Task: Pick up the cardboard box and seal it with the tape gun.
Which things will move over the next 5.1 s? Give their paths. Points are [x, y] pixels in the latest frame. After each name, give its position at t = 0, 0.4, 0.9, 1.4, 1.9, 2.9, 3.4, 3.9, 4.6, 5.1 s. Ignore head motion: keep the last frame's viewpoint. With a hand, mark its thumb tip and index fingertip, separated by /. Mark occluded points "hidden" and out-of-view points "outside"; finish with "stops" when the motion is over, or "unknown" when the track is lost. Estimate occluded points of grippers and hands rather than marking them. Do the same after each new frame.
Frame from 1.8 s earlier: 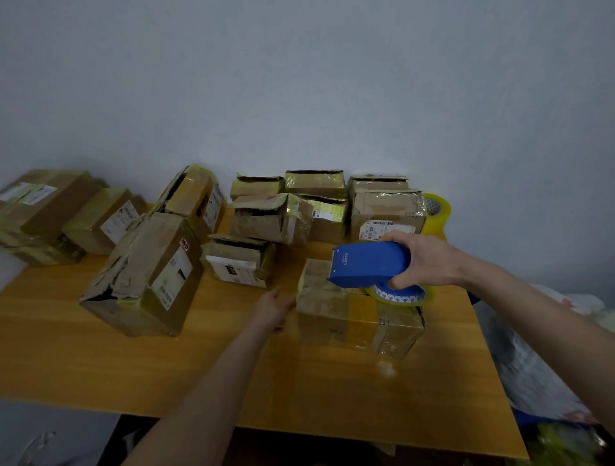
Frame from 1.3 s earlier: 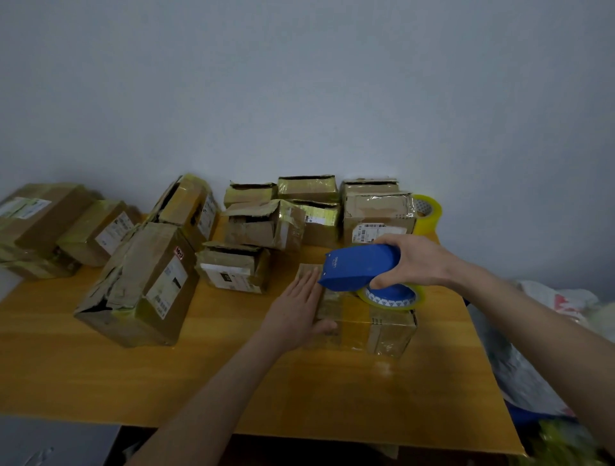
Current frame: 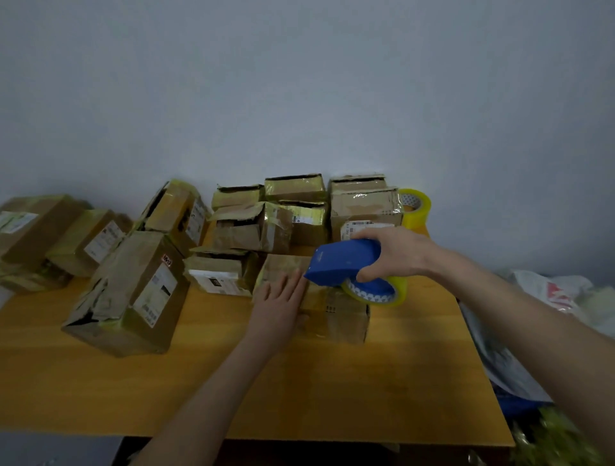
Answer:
taped brown cardboard box: [310, 298] [311, 296] [311, 296] [312, 295] [313, 295] [312, 296] [312, 293] [310, 294] [314, 289] [337, 271]
blue tape gun with tape roll: [354, 269] [398, 271] [392, 286] [425, 286] [415, 299] [432, 295] [439, 302] [412, 302] [424, 286] [420, 271]
left hand: [309, 308]/[304, 269] [306, 309]/[304, 269] [346, 311]/[347, 276] [338, 310]/[343, 275] [360, 317]/[351, 278] [371, 311]/[363, 276] [370, 313]/[364, 276] [369, 312]/[363, 279] [369, 291]/[352, 258] [348, 308]/[357, 264]
right hand: [353, 276]/[348, 244] [409, 281]/[397, 250] [400, 305]/[390, 267] [428, 299]/[408, 259] [418, 313]/[401, 273] [435, 312]/[418, 273] [447, 318]/[425, 273] [412, 316]/[396, 283] [414, 277]/[422, 272] [410, 273]/[419, 264]

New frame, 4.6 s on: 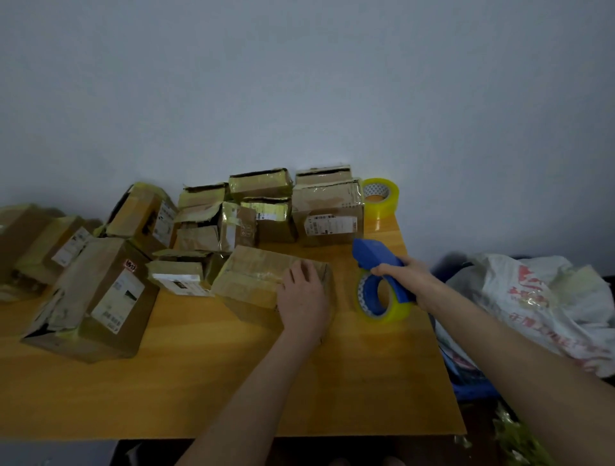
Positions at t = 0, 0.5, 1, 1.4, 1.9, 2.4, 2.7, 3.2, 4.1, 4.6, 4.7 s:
taped brown cardboard box: [273, 287] [296, 268] [291, 267] stops
blue tape gun with tape roll: [381, 279] [375, 264] [350, 239] [319, 258] [339, 269] [371, 272] [374, 273] [364, 282] [359, 293] [382, 300] [397, 303]
left hand: [324, 287]/[305, 255] [304, 304]/[308, 261] [290, 255]/[271, 225] [274, 256]/[279, 259] [241, 278]/[243, 289] [238, 287]/[240, 296] [245, 290]/[247, 298] [257, 295]/[256, 301] [295, 311]/[309, 276] [291, 317]/[307, 279] [292, 316]/[309, 278]
right hand: [369, 270]/[381, 264] [364, 266]/[375, 256] [357, 255]/[349, 231] [324, 278]/[310, 226] [346, 280]/[325, 240] [376, 281]/[354, 248] [379, 280]/[359, 250] [367, 294]/[349, 260] [361, 306]/[345, 266] [390, 318]/[372, 269] [403, 318]/[384, 270]

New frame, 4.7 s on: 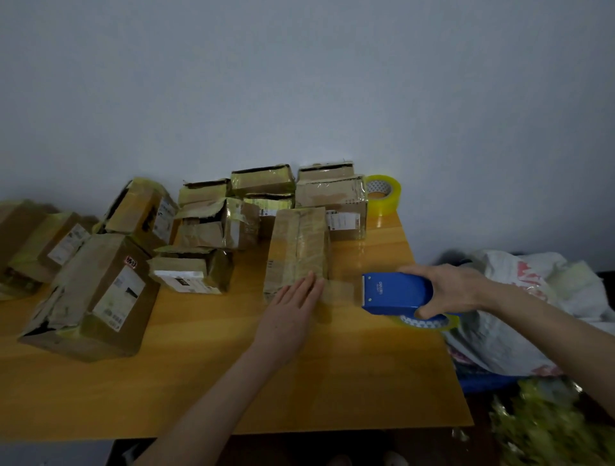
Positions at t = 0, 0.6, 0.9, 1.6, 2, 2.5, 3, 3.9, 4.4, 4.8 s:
taped brown cardboard box: [297, 262] [296, 263] [296, 263] [295, 262] [293, 265] [291, 265] [292, 264] [292, 263] [292, 263] [268, 281]
blue tape gun with tape roll: [406, 298] [365, 298] [368, 297] [362, 289] stops
left hand: [300, 312]/[318, 273] [306, 311]/[319, 275] [306, 311]/[320, 274] [293, 291]/[288, 256] [260, 292]/[251, 274] [269, 286]/[259, 278] [272, 295]/[264, 287] [285, 303]/[258, 260] [274, 279]/[272, 280] [225, 277]/[217, 266]
right hand: [412, 313]/[391, 265] [361, 311]/[347, 278] [359, 307]/[353, 282] [358, 265]/[364, 287] [328, 275]/[338, 257] [304, 285]/[318, 272] [313, 286]/[320, 273] [304, 291]/[312, 251] [302, 275]/[315, 277] [270, 300]/[282, 312]

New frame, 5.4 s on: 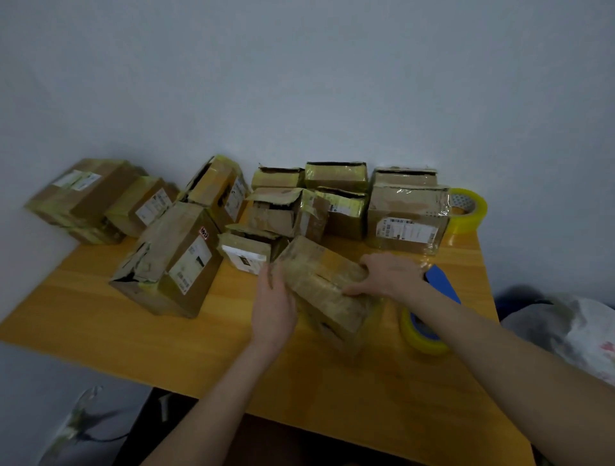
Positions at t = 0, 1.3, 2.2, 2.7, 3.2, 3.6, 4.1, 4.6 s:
taped brown cardboard box: [329, 293] [345, 265] [344, 274] stops
blue tape gun with tape roll: [431, 309] [432, 309] [398, 255] [421, 282] [433, 297] [438, 300] [428, 302] [419, 304]
left hand: [289, 289]/[279, 256] [368, 308]/[356, 261] [346, 244]/[348, 247] [290, 273]/[293, 278] [300, 286]/[302, 291] [295, 285]/[296, 291] [297, 287]/[299, 292] [302, 297]/[286, 281]
right hand: [338, 290]/[361, 274] [435, 313]/[451, 314] [397, 273]/[388, 231] [419, 292]/[401, 253] [436, 306]/[415, 268] [442, 309]/[417, 270] [435, 313]/[412, 277] [425, 321]/[404, 281]

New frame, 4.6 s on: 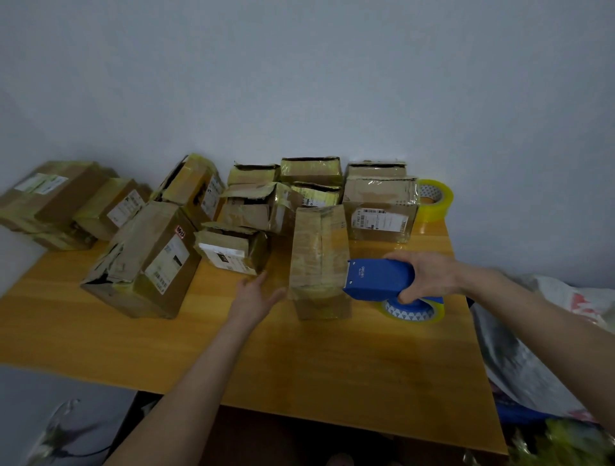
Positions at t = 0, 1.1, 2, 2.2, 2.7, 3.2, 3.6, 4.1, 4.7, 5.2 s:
blue tape gun with tape roll: [390, 285] [417, 292] [406, 276] [386, 289] [391, 287] stops
left hand: [282, 288]/[265, 274] [332, 310]/[345, 268] [335, 311]/[348, 268] [339, 308]/[350, 267] [289, 277]/[291, 274] [294, 278]/[292, 277] [294, 285]/[290, 277] [316, 287]/[296, 249] [310, 278]/[293, 257] [308, 273]/[295, 262]
right hand: [398, 301]/[377, 266] [426, 309]/[402, 270] [390, 271]/[400, 259] [381, 274]/[385, 286] [338, 273]/[352, 263] [335, 277]/[346, 295] [339, 289]/[339, 282] [315, 289]/[333, 247] [330, 274]/[345, 248] [330, 273]/[347, 273]

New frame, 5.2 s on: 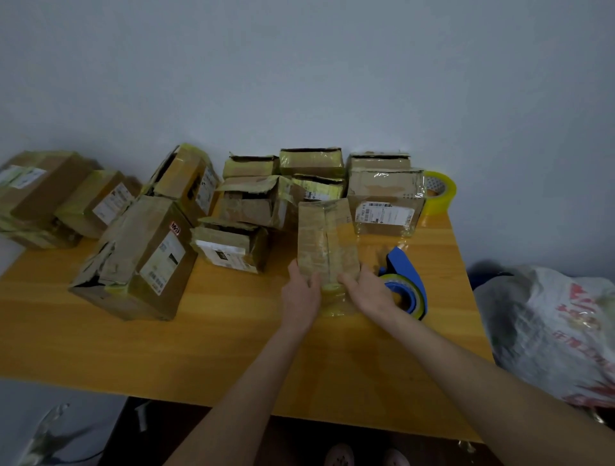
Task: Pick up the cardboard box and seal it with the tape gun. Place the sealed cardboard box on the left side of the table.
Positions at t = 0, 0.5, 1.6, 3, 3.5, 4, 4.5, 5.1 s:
taped brown cardboard box: [328, 256] [328, 256] [104, 124] [71, 165] stops
left hand: [316, 270]/[301, 259] [307, 262]/[291, 246] [44, 157]/[37, 123] [13, 161]/[20, 151] [31, 149]/[37, 134] [162, 178]/[167, 163] [216, 210]/[199, 191] [231, 211]/[215, 193]
right hand: [338, 270]/[355, 269] [339, 262]/[355, 253] [104, 135]/[130, 123] [44, 155]/[64, 153] [68, 163]/[95, 150] [179, 188]/[195, 177] [261, 214]/[304, 209] [273, 203]/[295, 202]

